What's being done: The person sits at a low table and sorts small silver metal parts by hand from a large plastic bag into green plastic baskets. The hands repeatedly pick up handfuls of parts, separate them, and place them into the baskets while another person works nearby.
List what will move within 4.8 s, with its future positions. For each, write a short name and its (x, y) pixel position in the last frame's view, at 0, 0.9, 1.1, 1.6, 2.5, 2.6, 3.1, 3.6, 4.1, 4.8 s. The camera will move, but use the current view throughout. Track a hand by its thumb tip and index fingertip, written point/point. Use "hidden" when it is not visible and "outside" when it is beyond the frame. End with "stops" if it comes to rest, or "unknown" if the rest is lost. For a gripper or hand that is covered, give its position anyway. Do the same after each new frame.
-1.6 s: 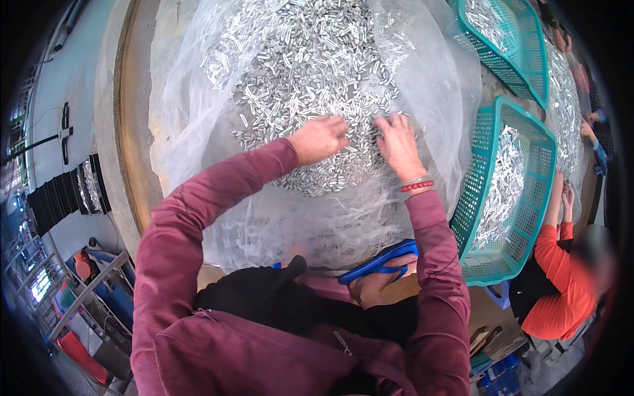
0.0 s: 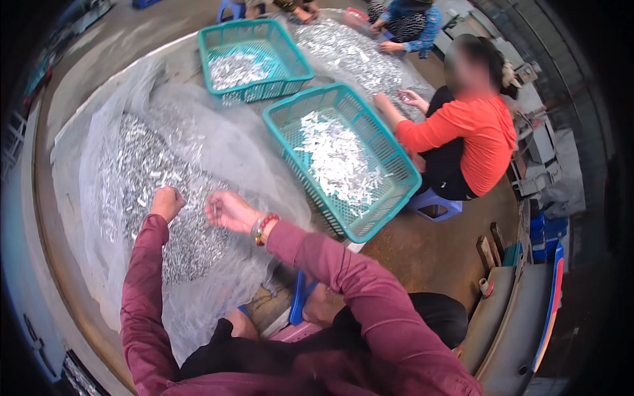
handful of small silver metal parts: (217, 208) (273, 169) hidden hidden hidden hidden (209, 241) (217, 238) (226, 235) (234, 236)
left hand: (183, 200)/(179, 199) (188, 199)/(188, 191) (203, 226)/(205, 222) (193, 222)/(192, 213) (177, 237)/(169, 233) (172, 237)/(164, 231) (186, 255)/(180, 257) (189, 239)/(184, 242) (209, 229)/(203, 221) (190, 226)/(187, 220)
right hand: (211, 195)/(207, 201) (255, 159)/(279, 174) (231, 180)/(233, 188) (236, 245)/(230, 249) (212, 225)/(212, 211) (210, 225)/(211, 209) (209, 246)/(206, 236) (231, 220)/(225, 221) (230, 217)/(217, 224) (225, 222)/(220, 223)

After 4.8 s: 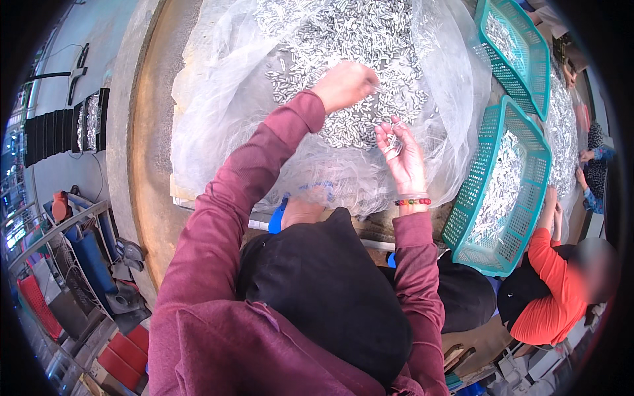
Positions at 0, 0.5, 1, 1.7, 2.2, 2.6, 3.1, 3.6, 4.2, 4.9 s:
handful of small silver metal parts: (393, 143) (412, 142) (416, 139) (430, 149) (429, 150) (431, 154) (424, 154) (415, 151) (386, 147) (402, 145)
left hand: (372, 92)/(372, 85) (354, 99)/(354, 95) (380, 104)/(375, 89) (385, 89)/(380, 76) (369, 82)/(361, 81) (355, 77)/(353, 73) (340, 90)/(338, 89) (354, 101)/(348, 99) (344, 128)/(345, 128) (344, 86)/(340, 80)
right hand: (402, 125)/(392, 119) (422, 126)/(415, 129) (424, 123)/(417, 127) (435, 127)/(432, 143) (438, 128)/(434, 143) (440, 131)/(436, 147) (434, 129)/(430, 145) (421, 129)/(411, 131) (387, 135)/(383, 133) (411, 132)/(404, 132)

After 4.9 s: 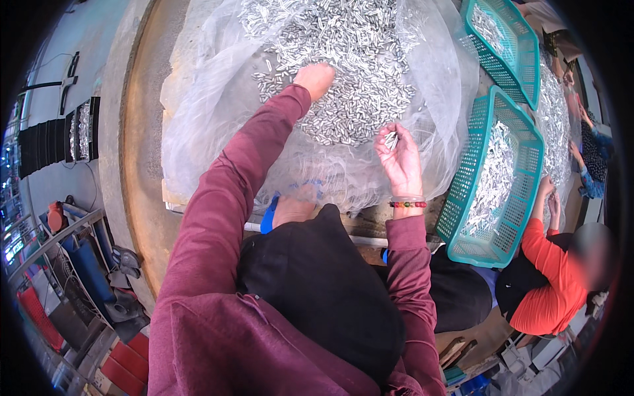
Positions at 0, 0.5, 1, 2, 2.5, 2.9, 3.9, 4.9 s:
handful of small silver metal parts: (390, 140) (392, 136) (396, 141) (405, 135) (414, 156) (418, 156) (410, 153) (379, 151)
left hand: (331, 83)/(326, 78) (328, 64)/(333, 68) (325, 66)/(331, 73) (402, 99)/(411, 92) (353, 95)/(358, 92) (320, 76)/(323, 74) (325, 97)/(328, 91) (350, 102)/(346, 96)
right hand: (399, 126)/(392, 127) (399, 123)/(394, 124) (405, 127)/(398, 127) (421, 127)/(412, 117) (427, 144)/(419, 137) (425, 134)/(422, 148) (416, 130)/(413, 143) (399, 139)/(381, 127)

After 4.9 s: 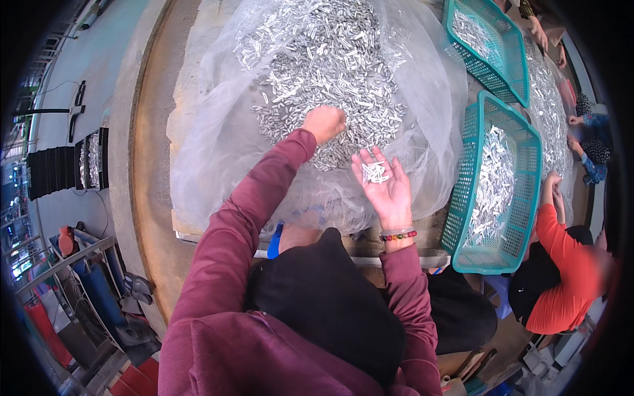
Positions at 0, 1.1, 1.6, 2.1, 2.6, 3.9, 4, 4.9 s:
handful of small silver metal parts: (374, 172) (376, 157) (390, 151) (428, 162) (532, 263) hidden hidden hidden
left hand: (344, 127)/(341, 122) (296, 121)/(290, 118) (389, 130)/(390, 123) (465, 177)/(465, 170) (348, 58)/(341, 63) (318, 131)/(326, 126) (313, 120)/(316, 115) (315, 130)/(314, 125)
right hand: (392, 158)/(375, 148) (389, 137)/(372, 138) (407, 139)/(398, 125) (451, 150)/(446, 135) (545, 274)/(539, 255) (396, 120)/(393, 115) (360, 115)/(366, 111) (350, 150)/(356, 138)

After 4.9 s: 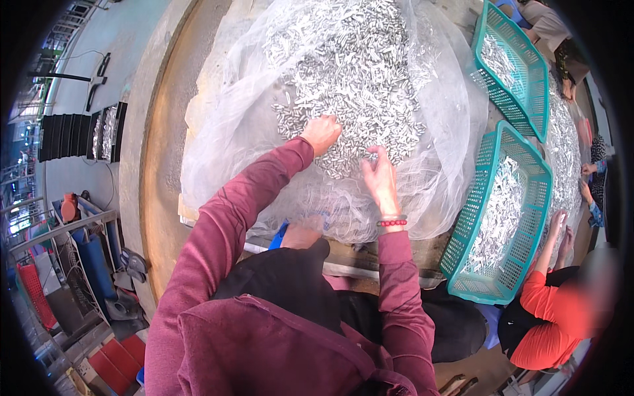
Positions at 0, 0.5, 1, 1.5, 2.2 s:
small bunch of silver metal parts: hidden (330, 114) (324, 106) (316, 97) (355, 130)
left hand: (333, 136)/(332, 131) (327, 108)/(333, 111) (331, 143)/(321, 137) (316, 78)/(324, 98) (361, 136)/(357, 133)
right hand: (365, 161)/(371, 151) (382, 156)/(387, 143) (391, 140)/(396, 144) (372, 146)/(375, 144) (394, 152)/(393, 151)

